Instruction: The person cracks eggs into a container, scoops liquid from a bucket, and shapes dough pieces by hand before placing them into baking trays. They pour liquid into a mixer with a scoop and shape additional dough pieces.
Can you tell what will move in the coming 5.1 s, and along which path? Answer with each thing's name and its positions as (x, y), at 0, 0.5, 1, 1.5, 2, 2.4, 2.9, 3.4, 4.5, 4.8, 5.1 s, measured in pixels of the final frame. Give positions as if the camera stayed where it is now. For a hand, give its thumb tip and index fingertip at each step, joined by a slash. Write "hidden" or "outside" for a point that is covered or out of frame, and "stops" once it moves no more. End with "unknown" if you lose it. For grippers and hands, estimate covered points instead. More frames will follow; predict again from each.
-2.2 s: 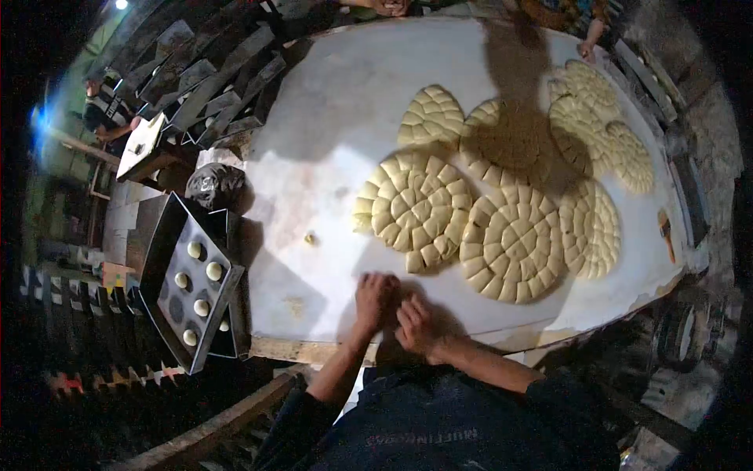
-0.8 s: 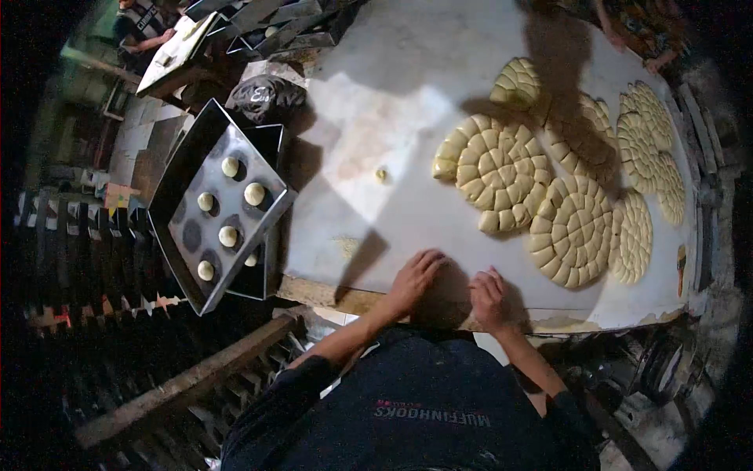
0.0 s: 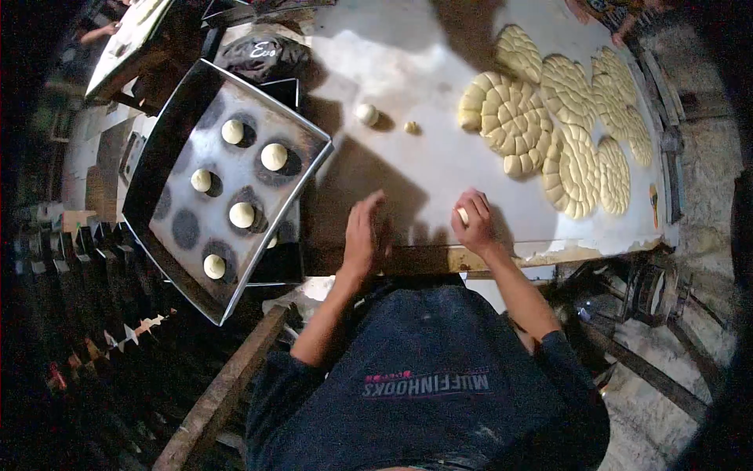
pale dough ball: (464, 215) (474, 196) (486, 210) (464, 203) (458, 221) (401, 213) (303, 198) (204, 109) stops
pale dough ball: (367, 114) (367, 114) (367, 114) (367, 114) (367, 114) (367, 114) (367, 114) hidden (481, 210) stops
left hand: (380, 217)/(376, 188) (362, 252)/(359, 242) (393, 279)/(393, 274) (456, 238)/(445, 223) (465, 218)/(457, 207) (378, 287)/(372, 280) (307, 309)/(301, 305) (307, 319)/(307, 319) (362, 327)/(358, 328) (366, 325)/(359, 326) (372, 305)/(367, 304)
right hand: (458, 207)/(463, 201) (465, 191)/(467, 187) (485, 202)/(483, 200) (483, 217)/(477, 181) (473, 232)/(465, 208) (406, 221)/(391, 207) (291, 219)/(276, 187) (200, 116)/(189, 101) (475, 211)/(476, 200) (470, 215)/(473, 213) (463, 202)/(464, 199)

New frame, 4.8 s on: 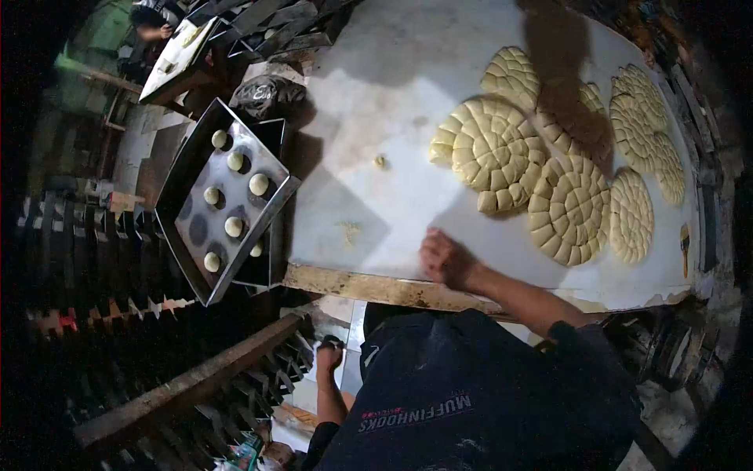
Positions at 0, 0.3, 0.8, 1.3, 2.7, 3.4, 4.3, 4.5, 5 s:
pale dough ball: (433, 247) (430, 246) (424, 246) (416, 249) (191, 230) stops
pale dough ball: hidden hidden hidden hidden hidden hidden (424, 250) (432, 274) hidden
pale dough ball: hidden hidden hidden hidden hidden hidden (404, 249) (409, 283) hidden
left hand: (342, 341)/(337, 341) (334, 321)/(328, 319) (370, 267)/(359, 257) (418, 249)/(411, 235) (265, 338)/(265, 339) (405, 194)/(404, 179) (410, 242)/(404, 227) (417, 274)/(405, 270) (405, 243)/(411, 224)
right hand: (426, 251)/(429, 249) (416, 238)/(417, 234) (422, 256)/(420, 233) (425, 264)/(418, 235) (193, 234)/(182, 222) (497, 238)/(498, 237) (449, 263)/(454, 243) (436, 274)/(444, 261) (505, 276)/(514, 272)

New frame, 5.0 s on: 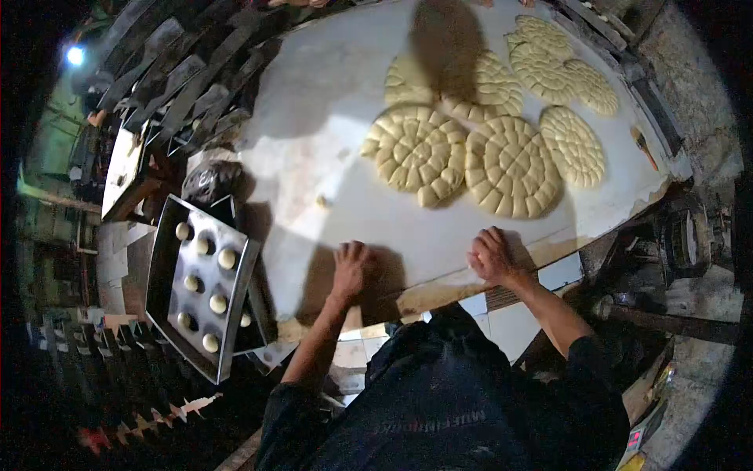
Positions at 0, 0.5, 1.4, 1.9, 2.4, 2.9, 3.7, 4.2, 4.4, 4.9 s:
pale dough ball: hidden hidden hidden hidden hidden hidden (368, 255) (386, 233) (358, 229) (367, 261)
left hand: (370, 263)/(368, 244) (372, 246)/(370, 241) (373, 225)/(370, 216) (390, 222)/(389, 210) (404, 235)/(403, 226) (410, 261)/(413, 245) (290, 265)/(281, 244) (276, 318)/(268, 306) (291, 323)/(285, 311) (320, 328)/(316, 319)
right hand: (472, 253)/(478, 245) (459, 240)/(462, 230) (433, 233)/(437, 226) (426, 236)/(427, 228) (439, 244)/(440, 240) (435, 241)/(437, 239) (359, 250)/(360, 242) (374, 231)/(373, 227) (347, 223)/(347, 220) (358, 266)/(355, 253)

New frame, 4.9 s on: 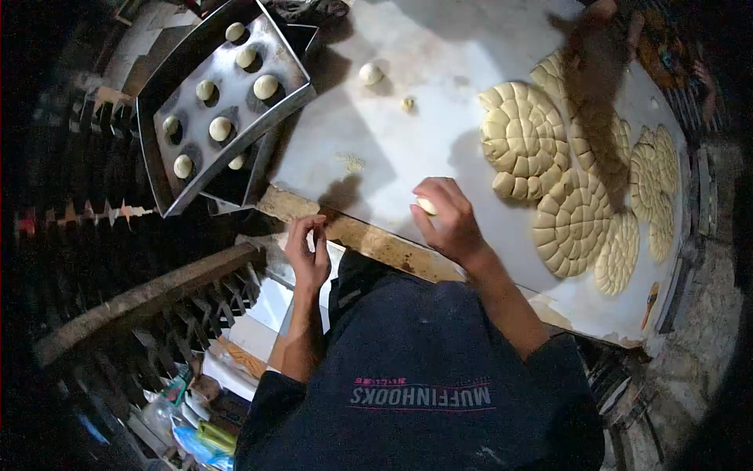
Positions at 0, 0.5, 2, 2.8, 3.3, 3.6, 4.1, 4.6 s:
pale dough ball: (427, 204) hidden (179, 83) (197, 63) stops
pale dough ball: (371, 74) (371, 74) (371, 74) (373, 76) (374, 78) (433, 231) (445, 207) (441, 204)
left hand: (318, 228)/(321, 217) (429, 200)/(433, 176) (223, 249)/(223, 250) (236, 278)/(236, 279) (231, 246)/(230, 249) (278, 292)/(278, 294) (285, 266)/(286, 265) (292, 273)/(287, 271)
right hand: (417, 203)/(424, 189) (462, 212)/(472, 176) (174, 95)/(172, 80) (210, 26)/(206, 8) (363, 76)/(370, 66) (426, 223)/(427, 216) (435, 195)/(441, 191) (439, 153)/(444, 153)

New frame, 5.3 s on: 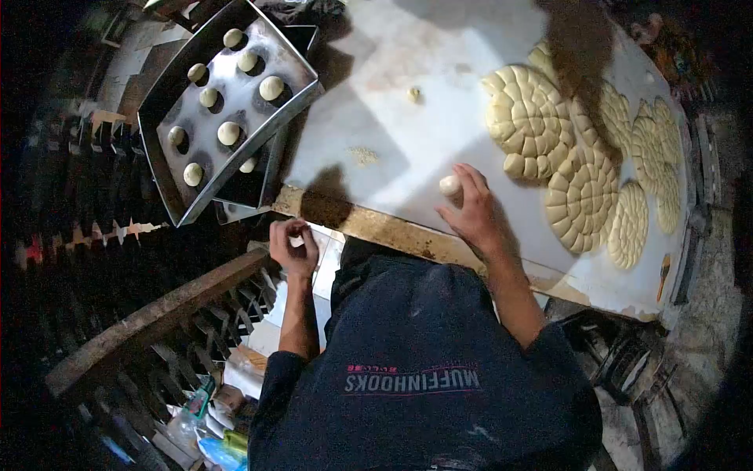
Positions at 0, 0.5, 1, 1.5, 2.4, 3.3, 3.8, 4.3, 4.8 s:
pale dough ball: (449, 185) (420, 179) (386, 173) (308, 138) (167, 106) stops
left hand: (304, 221)/(298, 218) (449, 186)/(458, 170) (365, 195)/(356, 181) (280, 261)/(277, 256) (276, 310)/(280, 309) (170, 213)/(167, 211) (171, 202)/(166, 200) (170, 201)/(169, 199) (179, 222)/(179, 221)
right hand: (448, 200)/(459, 162) (484, 208)/(489, 173) (392, 185)/(386, 158) (309, 142)/(303, 120) (177, 104)/(165, 92) (194, 104)/(192, 98) (195, 96)/(193, 92) (202, 107)/(201, 76) (207, 101)/(202, 63)

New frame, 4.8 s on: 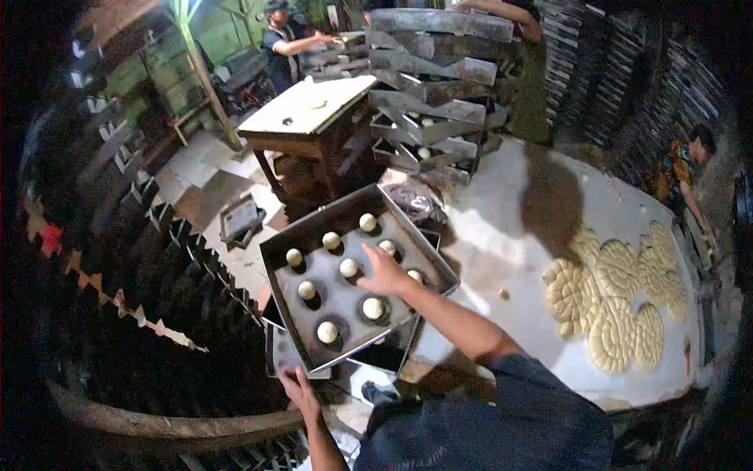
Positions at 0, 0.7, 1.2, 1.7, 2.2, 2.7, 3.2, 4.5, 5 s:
left hand: (297, 366)/(291, 365) outside outside outside unknown
right hand: (362, 275)/(363, 241) (387, 425)/(385, 422) (404, 470)/(405, 466) outside unknown

